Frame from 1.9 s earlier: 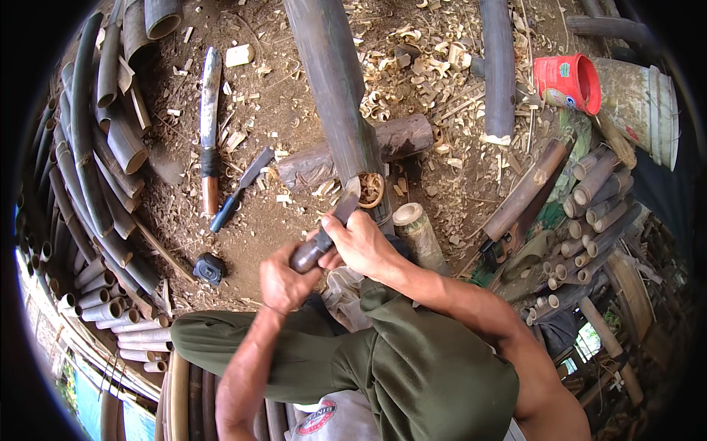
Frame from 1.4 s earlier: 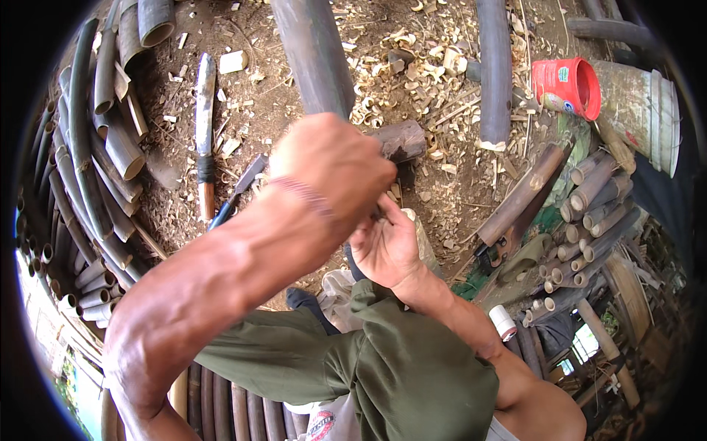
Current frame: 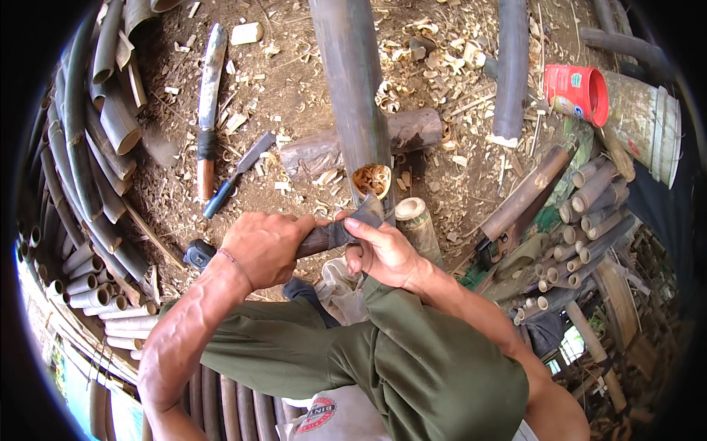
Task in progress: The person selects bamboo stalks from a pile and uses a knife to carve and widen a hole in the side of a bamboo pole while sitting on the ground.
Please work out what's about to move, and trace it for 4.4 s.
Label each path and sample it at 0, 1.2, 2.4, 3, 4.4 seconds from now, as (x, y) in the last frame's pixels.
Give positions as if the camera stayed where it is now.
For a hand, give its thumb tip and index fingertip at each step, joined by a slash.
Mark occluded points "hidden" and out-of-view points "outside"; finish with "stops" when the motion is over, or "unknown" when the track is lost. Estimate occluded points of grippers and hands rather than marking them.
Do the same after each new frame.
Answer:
curved carving knife with dark wooden handle: (329, 235) (377, 232) (377, 235) (424, 203) (418, 106)
left hand: (290, 252)/(298, 233) (380, 272)/(364, 240) (364, 275)/(361, 251) (408, 194)/(429, 204) (362, 187)/(412, 185)
right hand: (354, 221)/(337, 222) (367, 227)/(365, 223) (370, 244)/(367, 230) (443, 205)/(437, 200) (394, 171)/(402, 166)

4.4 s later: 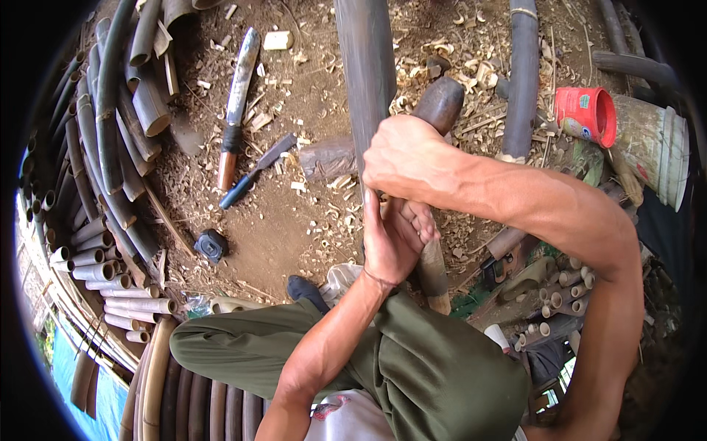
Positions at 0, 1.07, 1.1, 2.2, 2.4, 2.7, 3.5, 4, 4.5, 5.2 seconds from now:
curved carving knife with dark wooden handle: (429, 119) (475, 273) (474, 267) (463, 235) (466, 215) (458, 271) (412, 256) (424, 257) (398, 268) (387, 242)
long bamboo pole with carved holes: (370, 99) (370, 99) (370, 99) (371, 127) (372, 128) (372, 127) (372, 134) (374, 138) (379, 139) (383, 139)
left hand: (372, 191)/(419, 194) (378, 211)/(348, 184) (381, 211)/(349, 184) (400, 207)/(380, 179) (401, 207)/(380, 178) (393, 212)/(383, 178) (406, 205)/(389, 182) (397, 211)/(381, 180) (387, 211)/(382, 183) (388, 194)/(382, 181)
right hand: (403, 179)/(411, 175) (451, 190)/(461, 180) (447, 186)/(456, 174) (473, 162)/(474, 167) (478, 151)/(478, 159) (445, 237)/(446, 231) (401, 275)/(396, 265) (412, 268)/(411, 258) (401, 288)/(396, 278) (391, 257)/(390, 252)

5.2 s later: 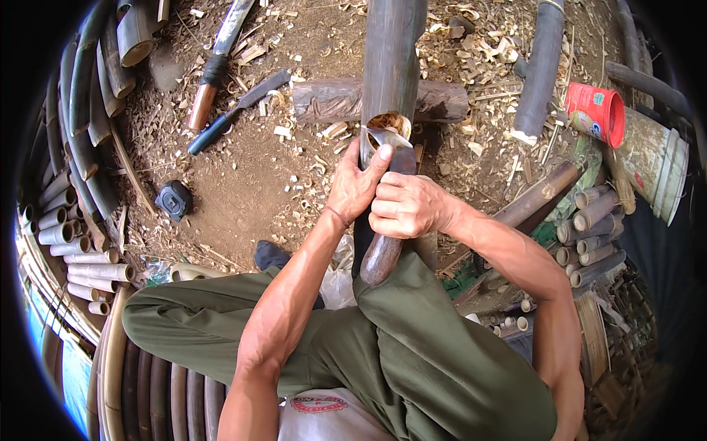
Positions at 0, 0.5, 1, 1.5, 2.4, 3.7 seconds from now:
curved carving knife with dark wooden handle: (392, 201) (498, 140) (461, 76) (493, 170) (477, 221) (477, 221)
long bamboo pole with carved holes: (390, 90) (390, 92) (385, 68) (381, 53) stops
dark bamboo segment with trimmed ends: (87, 50) (87, 50) (87, 50) hidden (58, 146) hidden
left hand: (390, 150)/(380, 139) (404, 135)/(381, 146) (398, 160)/(377, 152) (92, 96)/(63, 99) unknown
right hand: (385, 225)/(385, 219) (454, 109)/(463, 105) (405, 96)/(413, 106) (482, 187)/(502, 164) (436, 242)/(457, 222) unknown

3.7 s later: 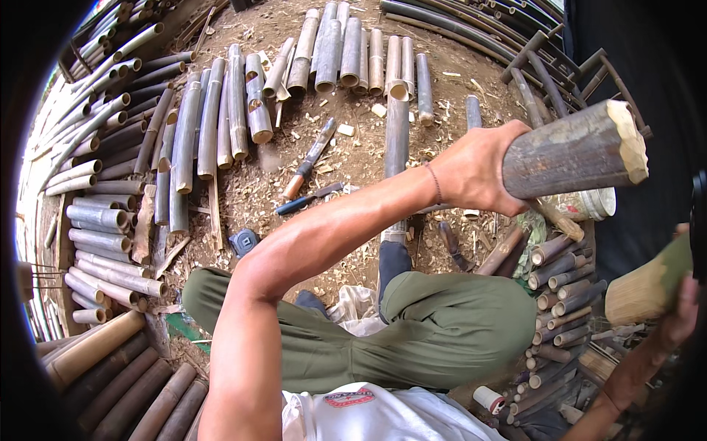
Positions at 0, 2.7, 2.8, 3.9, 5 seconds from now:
dark bamboo segment with trimmed ends: (536, 165) (549, 201) (544, 199) (541, 200) (374, 167)
thick greenish-tan bamboo mallet: (654, 287) (656, 270) (651, 277) (648, 290) (438, 260)
left hand: (524, 207)/(530, 142) (514, 230)/(534, 184) (511, 229)/(532, 183) (508, 224)/(533, 181) (397, 184)/(364, 133)

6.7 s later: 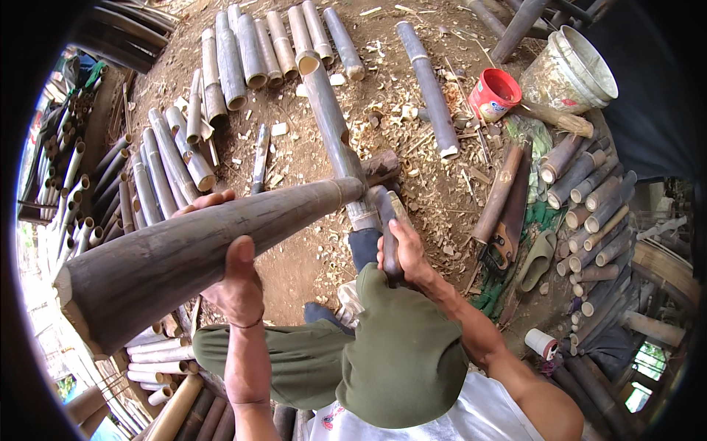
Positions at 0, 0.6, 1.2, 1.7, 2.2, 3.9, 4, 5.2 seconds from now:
curved carving knife with dark wooden handle: (388, 229) (437, 222) hidden hidden hidden (416, 202) stops
long bamboo pole with carved holes: (341, 152) (341, 152) (341, 152) (341, 152) (341, 152) (340, 172) (344, 174) (320, 196)
dark bamboo segment with trimmed ends: (230, 235) (466, 142) (440, 203) (457, 192) (461, 182) (390, 65) stops
left hand: (249, 242)/(193, 199) (419, 198)/(400, 129) (395, 220)/(372, 169) (404, 210)/(388, 161) (407, 214)/(389, 163) (366, 201)/(345, 200) (365, 202)/(351, 203) (303, 174)/(324, 160)
right hand: (391, 223)/(382, 229) (421, 206)/(432, 176) (386, 318)/(354, 189) (428, 306)/(385, 155) (435, 316)/(401, 165) (440, 283)/(450, 257) (442, 287)/(452, 261) (417, 278)/(429, 256)

